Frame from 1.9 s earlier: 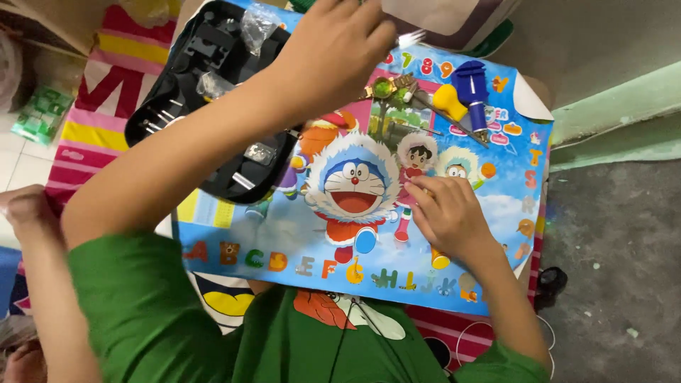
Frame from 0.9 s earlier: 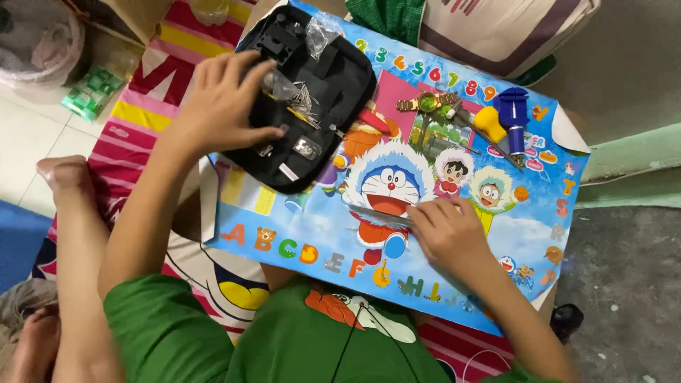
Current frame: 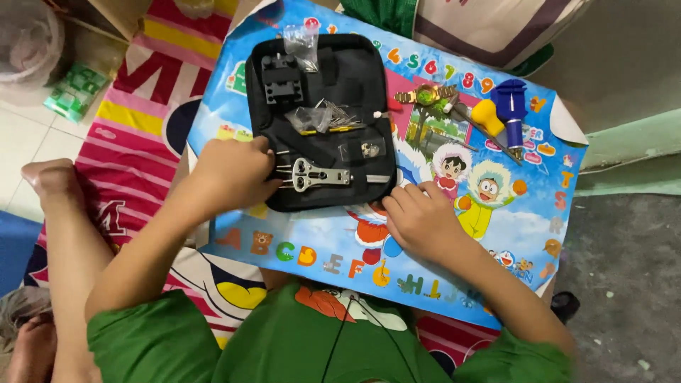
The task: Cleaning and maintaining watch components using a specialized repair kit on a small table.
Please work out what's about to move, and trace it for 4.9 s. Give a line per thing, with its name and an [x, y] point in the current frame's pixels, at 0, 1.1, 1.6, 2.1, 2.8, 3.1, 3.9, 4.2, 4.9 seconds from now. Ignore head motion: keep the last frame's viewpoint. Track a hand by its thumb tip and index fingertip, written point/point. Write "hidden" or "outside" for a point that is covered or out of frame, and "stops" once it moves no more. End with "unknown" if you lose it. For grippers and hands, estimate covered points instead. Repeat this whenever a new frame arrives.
black watch repair kit case: [320, 121] [315, 145] stops
small clear plastic bag: [309, 118] [341, 139] [352, 154] [351, 161] [356, 191] [354, 175] [348, 204] [350, 181] [336, 162]
metal tweezers: [379, 207] [401, 200] [393, 189] [396, 185] [406, 194] [390, 200] [386, 192] [381, 188] hidden
left hand: [271, 180]/[261, 169] [340, 147]/[343, 127] [354, 161]/[362, 138] [358, 169]/[363, 154] [346, 201]/[374, 160] [363, 202]/[375, 157] [362, 198]/[348, 195] [362, 183]/[349, 187] [351, 167]/[346, 148]
right hand: [383, 209]/[389, 201] [390, 199]/[386, 173] [368, 165]/[368, 138] [364, 173]/[354, 166] [376, 181]/[359, 197] [370, 175]/[358, 179] [370, 202]/[363, 203] [370, 183]/[355, 182] [423, 247]/[421, 236]

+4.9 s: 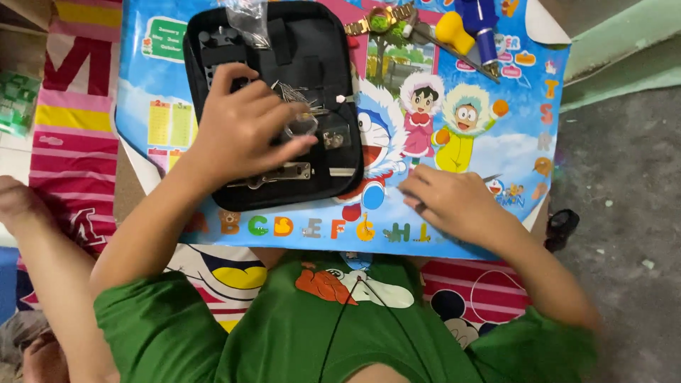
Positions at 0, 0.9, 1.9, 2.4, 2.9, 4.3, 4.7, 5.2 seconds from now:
small clear plastic bag: [300, 126] hidden [165, 56] [197, 66] [197, 80] [299, 140] [295, 131] [290, 129]
metal tweezers: hidden hidden [380, 63] [320, 42] [325, 64] [310, 104] [314, 95] [314, 89]
left hand: [313, 127]/[303, 107] [128, 25]/[132, 6] [175, 63]/[181, 15] [203, 82]/[205, 46] [187, 86]/[214, 64] [305, 171]/[288, 132] [300, 151]/[283, 125] [300, 145]/[284, 120]
right hand: [411, 197]/[406, 185] [418, 21]/[427, 3] [384, 82]/[375, 47] [322, 50]/[317, 34] [319, 72]/[311, 66] [297, 120]/[292, 126] [297, 108]/[290, 115] [296, 103]/[287, 99]

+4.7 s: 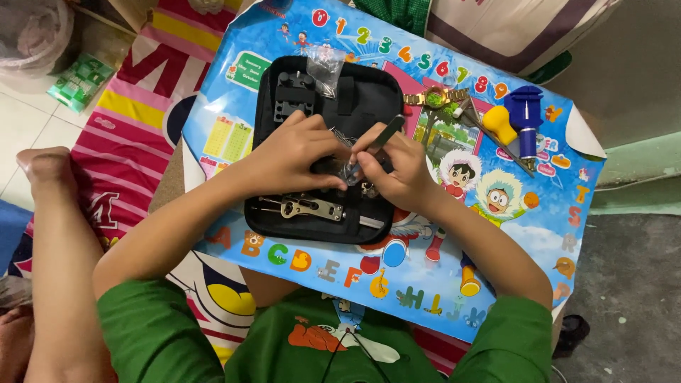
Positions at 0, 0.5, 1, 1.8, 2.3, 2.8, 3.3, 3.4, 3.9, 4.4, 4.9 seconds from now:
small clear plastic bag: [349, 169] [345, 166] [339, 147] [291, 140] [302, 147] [309, 156] [311, 158] stops
metal tweezers: [379, 143] [380, 138] [428, 117] [382, 133] [378, 136] [391, 124] [384, 127] [379, 131] [385, 128] [403, 126] [372, 141]
left hand: [347, 188]/[338, 161] [347, 183]/[340, 157] [341, 161]/[332, 142] [306, 148]/[306, 135] [312, 157]/[309, 144] [319, 165]/[310, 153] stops
right hand: [361, 150]/[351, 154] [361, 145]/[352, 140] [406, 118]/[394, 115] [367, 132]/[368, 130] [361, 133]/[368, 138] [378, 124]/[380, 125] [370, 126]/[375, 124] [365, 129]/[369, 129] [373, 127]/[377, 128] [401, 122]/[398, 121] [358, 142]/[362, 139]

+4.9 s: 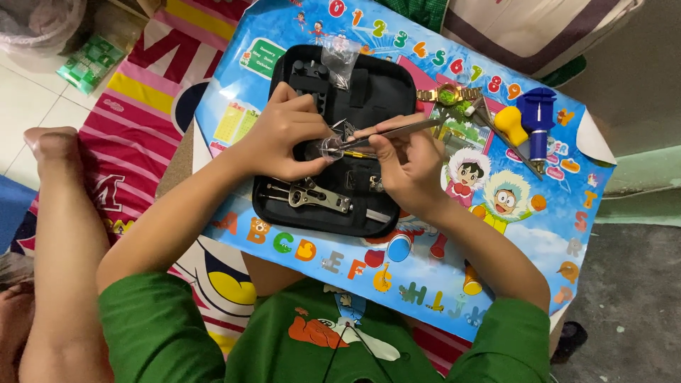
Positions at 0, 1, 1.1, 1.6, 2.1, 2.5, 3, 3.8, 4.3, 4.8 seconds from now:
small clear plastic bag: [329, 148] [325, 148] [326, 148] [328, 148] [326, 147] [326, 148] [325, 149] [304, 145] [305, 141] [305, 150]
metal tweezers: [388, 133] [401, 126] [400, 128] [402, 134] [410, 148] [407, 159] [407, 151] [391, 186] [391, 185] [422, 142]
left hand: [337, 157]/[325, 144] [335, 156]/[327, 145] [335, 156]/[326, 145] [336, 156]/[326, 148] [325, 158]/[328, 144] [325, 159]/[327, 144] [325, 159]/[324, 144] [330, 169]/[310, 161] stops
right hand: [375, 133]/[379, 130] [391, 135]/[392, 134] [391, 138]/[392, 135] [393, 142]/[393, 139] [400, 161]/[400, 160] [402, 168]/[405, 165] [408, 162]/[409, 158] [396, 196]/[400, 179] [386, 193]/[383, 174] [417, 149]/[390, 159]

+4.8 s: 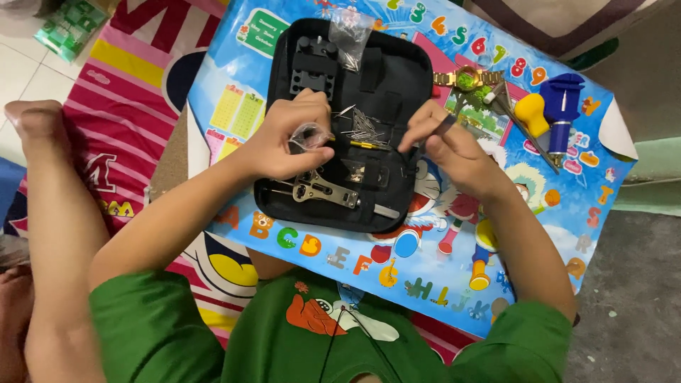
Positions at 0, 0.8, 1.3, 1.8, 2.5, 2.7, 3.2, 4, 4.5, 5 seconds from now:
small clear plastic bag: [308, 137] [298, 130] stops
metal tweezers: [436, 130] [425, 163] [426, 160] [430, 155] [431, 154] [432, 155] [430, 155] [435, 152] [451, 142] [456, 138]
left hand: [338, 151]/[316, 150] [326, 143]/[306, 143] [324, 137]/[308, 138] [324, 136]/[307, 139] [326, 139]/[309, 140] [326, 140]/[307, 141] [324, 141]/[307, 141] [321, 151]/[312, 138] stops
right hand: [431, 139]/[399, 147] [404, 156]/[413, 165] [410, 153]/[416, 167] [415, 150]/[419, 163] [415, 149]/[417, 160] [415, 150]/[416, 161] [415, 150]/[418, 161] [421, 153]/[421, 159] [431, 148]/[429, 157] [439, 142]/[432, 146]

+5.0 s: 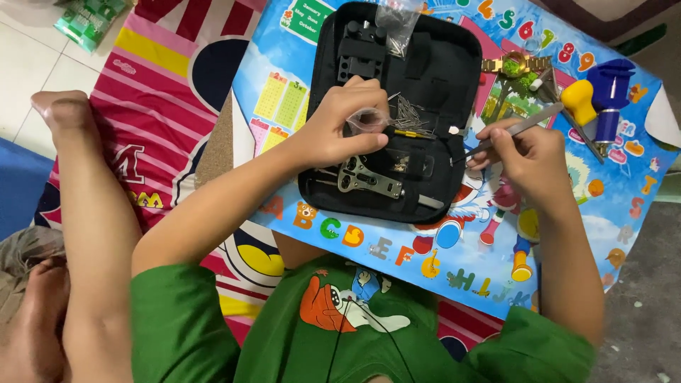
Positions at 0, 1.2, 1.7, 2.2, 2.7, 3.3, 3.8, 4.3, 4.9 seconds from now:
small clear plastic bag: [365, 121] [368, 135] [369, 140] [370, 132] [381, 135] [386, 139] [391, 128] [384, 123] [395, 122]
metal tweezers: [511, 131] [480, 95] [463, 92] [473, 88] [470, 85] [487, 82] [404, 149] [392, 150] [393, 156]
left hand: [383, 145]/[375, 132] [380, 155]/[380, 138] [368, 141]/[393, 141] [368, 135]/[389, 128] [378, 151]/[388, 130] [384, 164]/[394, 126] [391, 154]/[406, 112] [395, 147]/[409, 109] [393, 147]/[404, 106]
right hand: [492, 134]/[482, 138] [457, 94]/[437, 98] [446, 90]/[420, 99] [453, 82]/[427, 95] [454, 79]/[428, 90] [461, 81]/[438, 109] [426, 139]/[408, 134] [410, 142]/[389, 140] [415, 136]/[394, 139]

